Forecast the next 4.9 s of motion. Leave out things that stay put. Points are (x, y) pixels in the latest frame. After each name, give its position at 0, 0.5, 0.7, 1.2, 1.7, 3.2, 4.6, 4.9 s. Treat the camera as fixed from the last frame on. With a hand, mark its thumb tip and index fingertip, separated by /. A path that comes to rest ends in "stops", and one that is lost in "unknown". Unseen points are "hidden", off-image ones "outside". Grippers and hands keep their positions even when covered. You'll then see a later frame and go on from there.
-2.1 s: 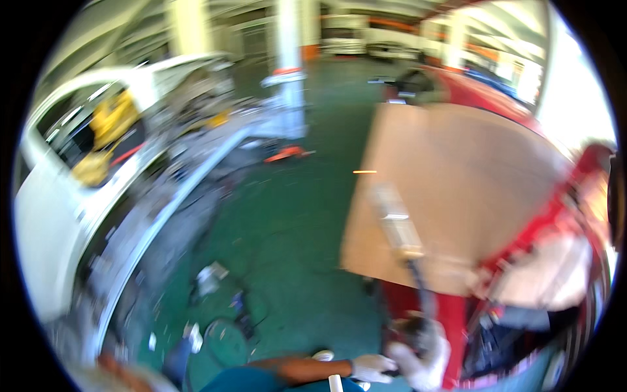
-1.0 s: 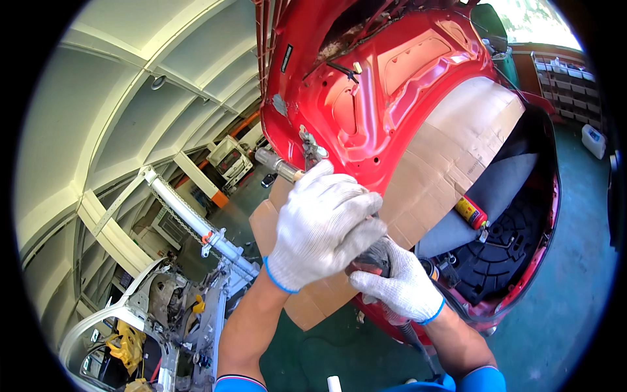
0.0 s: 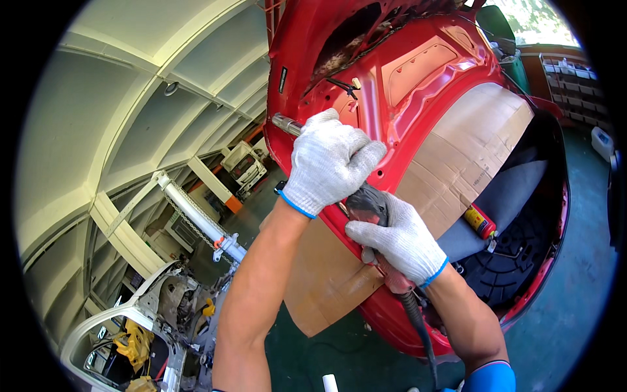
welding torch with red handle: (365, 204) (353, 210) (352, 209) (354, 208) (356, 209) (376, 270) (403, 255) (384, 231)
left hand: (376, 150)/(366, 150) (364, 154)/(353, 154) (363, 154)/(352, 154) (365, 153)/(352, 153) (368, 157)/(357, 155) (314, 390)/(317, 389) (340, 305)/(332, 284) (387, 187)/(379, 170)
right hand: (349, 226)/(360, 219) (336, 232)/(351, 224) (335, 231)/(349, 223) (336, 230)/(345, 217) (338, 228)/(345, 213) (353, 299)/(366, 266) (383, 281)/(392, 252) (361, 249)/(365, 229)

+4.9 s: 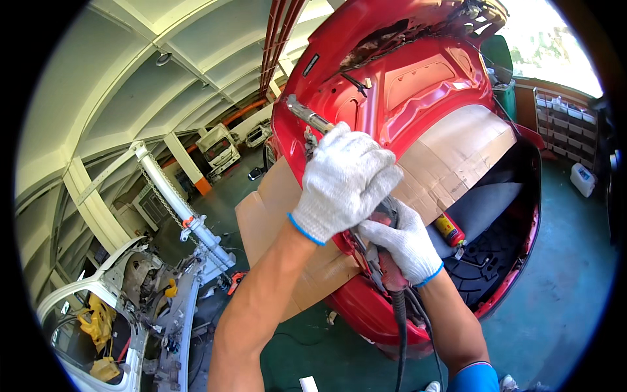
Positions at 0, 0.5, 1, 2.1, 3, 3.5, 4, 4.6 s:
welding torch with red handle: (383, 212) (355, 196) stops
left hand: (392, 173)/(387, 158) (378, 155)/(364, 153) (382, 156)/(363, 154) stops
right hand: (360, 226)/(361, 210) (338, 208)/(339, 196) (336, 208)/(338, 197) (333, 207)/(337, 197) (336, 205)/(341, 197) (335, 202)/(338, 190) (331, 207)/(336, 201) (334, 206)/(338, 197)

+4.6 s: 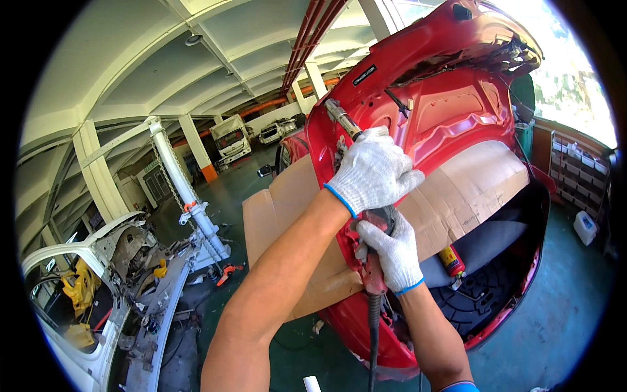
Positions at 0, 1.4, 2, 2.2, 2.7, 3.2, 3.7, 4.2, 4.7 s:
welding torch with red handle: (378, 218) (380, 223) (370, 221) (366, 221) (361, 224) (361, 225) (367, 238) (367, 233) (365, 229)
left hand: (419, 178)/(395, 173) (420, 185)/(398, 178) (409, 184)/(389, 179) (406, 184)/(387, 179) (403, 189)/(384, 182) (402, 189)/(384, 182) (405, 203)/(394, 194) (401, 201)/(390, 188) (404, 194)/(387, 187)
right hand: (361, 224)/(364, 215) (364, 229)/(366, 221) (352, 227)/(355, 215) (348, 226)/(352, 217) (343, 228)/(350, 220) (341, 228)/(348, 218) (347, 239)/(353, 228) (347, 236)/(353, 225) (347, 227)/(352, 217)

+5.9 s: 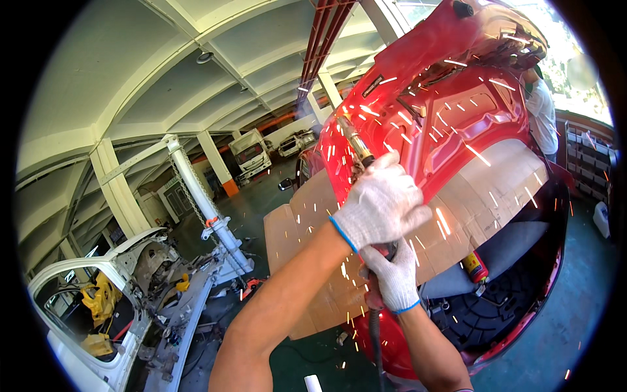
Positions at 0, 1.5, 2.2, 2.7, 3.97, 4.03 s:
left hand: (422, 217)/(411, 205) (411, 213)/(402, 193) (415, 219)/(406, 200) (406, 222)/(402, 204) (399, 221)/(397, 199) (398, 221)/(396, 200)
right hand: (363, 250)/(368, 238) (364, 244)/(368, 233) (366, 249)/(372, 238) (360, 250)/(367, 234) (351, 249)/(359, 227) (350, 249)/(358, 227)

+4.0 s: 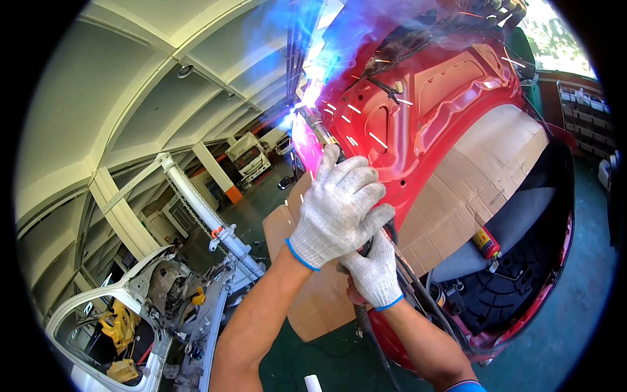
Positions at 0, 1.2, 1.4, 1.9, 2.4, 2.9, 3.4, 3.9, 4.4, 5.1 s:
welding torch with red handle: (361, 248) (400, 313) (354, 278) (354, 306) (338, 322) (330, 324) (339, 329) (350, 333) (409, 321) (390, 242)
cigarette: (312, 383) (215, 315) (216, 311) (250, 298) (229, 314) (230, 320) (273, 323) (279, 363) stops
left hand: (386, 214)/(380, 190) (202, 341)/(201, 304) (218, 323)/(215, 299) (242, 305)/(248, 291) (254, 313)/(250, 299) (285, 319)/(263, 299) (373, 307)/(397, 275) (370, 326)/(404, 332) (417, 310)/(419, 273) (393, 191)/(346, 150)
right hand: (339, 249)/(346, 224) (383, 339)/(393, 311) (370, 348)/(380, 321) (359, 361)/(373, 336) (378, 374)/(385, 352) (384, 379)/(387, 360) (388, 378)/(390, 358) (388, 375)/(392, 354) (385, 340)/(394, 306) (367, 249)/(373, 228)

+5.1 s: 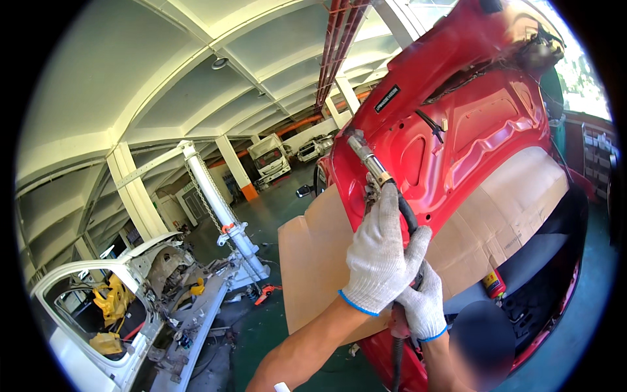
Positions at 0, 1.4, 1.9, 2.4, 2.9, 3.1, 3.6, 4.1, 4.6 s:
welding torch with red handle: (411, 280) (393, 279) (395, 285) (391, 280) (389, 278) (390, 280) (393, 281) stops
left hand: (424, 231)/(385, 184) (408, 228)/(375, 181) (411, 237)/(378, 185) (402, 233)/(372, 185) (400, 232)/(370, 184) (400, 234)/(372, 186) (409, 238)/(377, 186) stops
right hand: (388, 283)/(395, 262) (369, 275)/(384, 264) (370, 280)/(386, 259) (364, 278)/(385, 251) (363, 277)/(380, 254) (363, 278)/(381, 256) (369, 280)/(385, 258) (370, 277)/(385, 262) (371, 276)/(386, 264)

